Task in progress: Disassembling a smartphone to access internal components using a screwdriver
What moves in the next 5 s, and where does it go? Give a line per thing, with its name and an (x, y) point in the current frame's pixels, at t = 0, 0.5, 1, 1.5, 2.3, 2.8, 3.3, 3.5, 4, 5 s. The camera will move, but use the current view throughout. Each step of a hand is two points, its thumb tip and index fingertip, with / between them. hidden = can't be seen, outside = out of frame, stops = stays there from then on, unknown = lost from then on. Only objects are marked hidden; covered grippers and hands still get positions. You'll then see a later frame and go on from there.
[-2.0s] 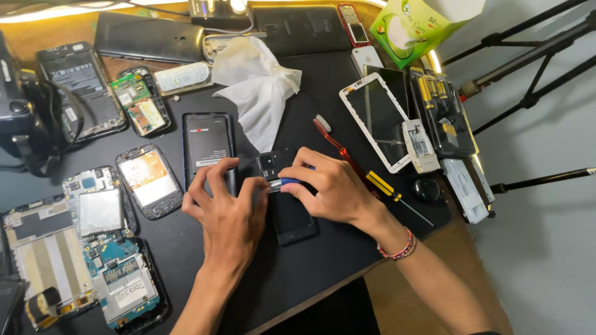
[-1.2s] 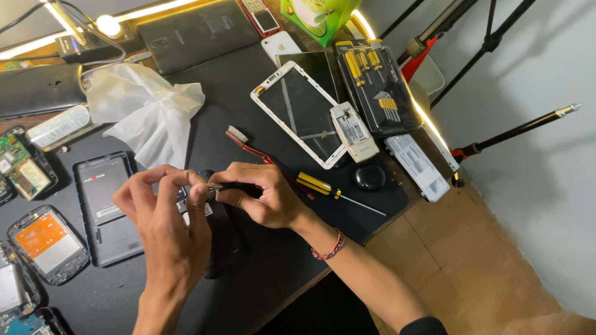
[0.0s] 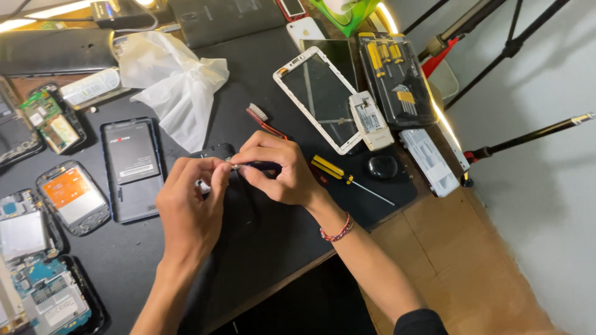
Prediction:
black smartphone without back cover: (228, 194) (228, 194) (230, 188) (227, 189) (228, 175) (184, 201) (171, 193) (173, 192) (189, 191) (190, 172)
blue-handled screwdriver: (258, 167) (241, 176) (240, 152) (230, 158) (246, 165) (182, 172) (142, 190) (139, 190) (124, 197) (176, 176)
left hand: (224, 162)/(221, 169) (201, 178)/(205, 176) (197, 196)/(170, 156) (199, 191)/(166, 149) (205, 187)/(201, 173) (109, 193)/(138, 139) (98, 189)/(125, 147) (109, 187)/(128, 147) (133, 185)/(150, 154) (141, 189)/(154, 159)
right hand: (238, 166)/(230, 162) (222, 176)/(214, 173) (228, 149)/(218, 142) (210, 190)/(204, 146) (212, 185)/(230, 157) (176, 172)/(168, 154) (125, 184)/(112, 174) (121, 180)/(110, 174) (112, 192)/(101, 189) (160, 173)/(163, 178)

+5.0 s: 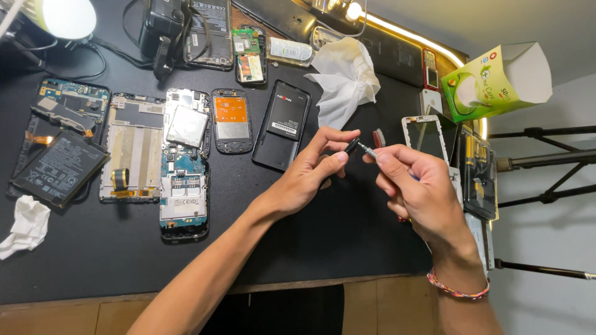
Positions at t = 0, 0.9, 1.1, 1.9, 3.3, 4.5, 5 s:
black smartphone without back cover: (343, 158) (331, 175) (324, 174) (320, 171) (319, 179) stops
blue-handled screwdriver: (389, 163) (381, 158) (380, 161) (364, 173) (358, 170) (372, 177) (375, 177)
left hand: (342, 156)/(353, 138) (337, 148)/(351, 137) (328, 137)/(349, 124) (319, 134)/(343, 119) (331, 147)/(347, 137) (333, 148)/(349, 135) (327, 146)/(341, 133)
right hand: (383, 155)/(367, 158) (365, 146)/(365, 149) (364, 150)/(364, 139) (342, 161)/(338, 150) (352, 165)/(346, 171) (352, 161)/(350, 169) (358, 161)/(357, 189)

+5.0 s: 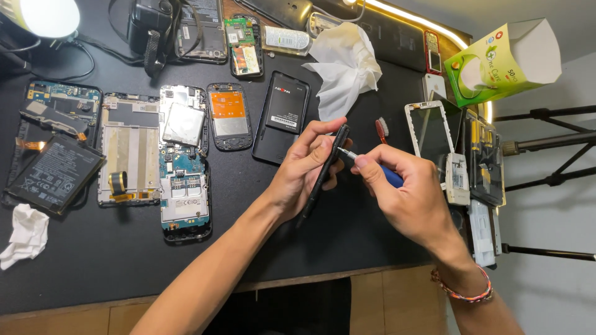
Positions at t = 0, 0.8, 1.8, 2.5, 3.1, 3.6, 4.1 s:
blue-handled screwdriver: (380, 171) (368, 169) (375, 170) (374, 164) (376, 167) (371, 162) (366, 159)
right hand: (361, 155)/(361, 184) (359, 159)/(356, 162) (350, 158)/(348, 156) (346, 153)/(351, 147) (351, 155)/(352, 157) (346, 150)/(354, 148) (345, 148)/(348, 147)

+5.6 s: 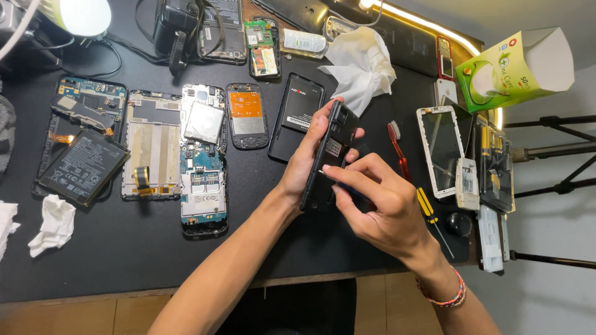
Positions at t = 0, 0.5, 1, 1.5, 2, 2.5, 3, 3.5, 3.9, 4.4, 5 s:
black smartphone without back cover: (330, 156) (329, 156) (330, 158) (331, 160) (330, 158) (350, 189) stops
blue-handled screwdriver: (350, 187) (354, 189) (363, 193) (367, 192) (351, 191) (375, 185) (365, 191) stops
screwdriver bit case with clear lid: (491, 240) (491, 240) (491, 240) (491, 240) (491, 240) (491, 240) (491, 240) (491, 240) (491, 240) (491, 237) (484, 252)
left hand: (323, 118)/(340, 100) (322, 118)/(339, 101) (330, 121)/(342, 103) (333, 128)/(343, 109) (331, 124)/(342, 106) (356, 156)/(360, 124) (425, 198)/(449, 196) (501, 246)/(524, 250) (509, 248)/(527, 253) (506, 250)/(522, 255) (509, 253)/(521, 256)
right hand: (340, 181)/(326, 169) (337, 184)/(325, 170) (339, 186)/(326, 177) (342, 185)/(342, 187) (338, 182)/(337, 192) (386, 177)/(390, 178) (421, 201)/(429, 198) (508, 249)/(508, 248) (509, 249)/(513, 250) (535, 258)/(544, 256) (531, 280)/(554, 267)

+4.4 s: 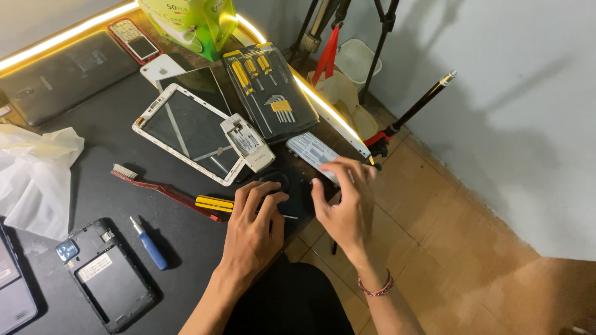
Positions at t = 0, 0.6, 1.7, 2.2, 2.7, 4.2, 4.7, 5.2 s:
screwdriver bit case with clear lid: (321, 159) (328, 177) (19, 268) outside outside outside outside outside
left hand: (271, 207)/(286, 198) (275, 207)/(283, 202) outside outside outside outside outside outside
right hand: (316, 178)/(320, 170) (332, 201)/(339, 169) outside outside outside outside outside (10, 292)/outside

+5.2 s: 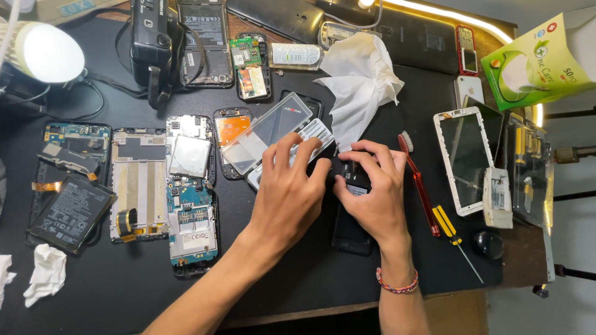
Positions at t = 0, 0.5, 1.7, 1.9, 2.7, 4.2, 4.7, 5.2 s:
small metal screwdriver bit: (328, 173) (330, 171) (341, 156) (310, 155) (337, 140) (398, 172) (355, 182) (342, 184)
left hand: (322, 171)/(318, 172) (313, 174)/(310, 182) (302, 139)/(301, 142) (290, 140)/(290, 142) (308, 147)/(315, 145) (352, 185)/(353, 183) (354, 268)/(350, 252) (333, 244)/(332, 231)
right hand: (337, 176)/(341, 155) (339, 164)/(338, 164) (342, 157)/(343, 145) (316, 153)/(312, 153) (341, 142)/(335, 140) (403, 173)/(405, 169) (360, 179)/(361, 183) (348, 181)/(347, 184)

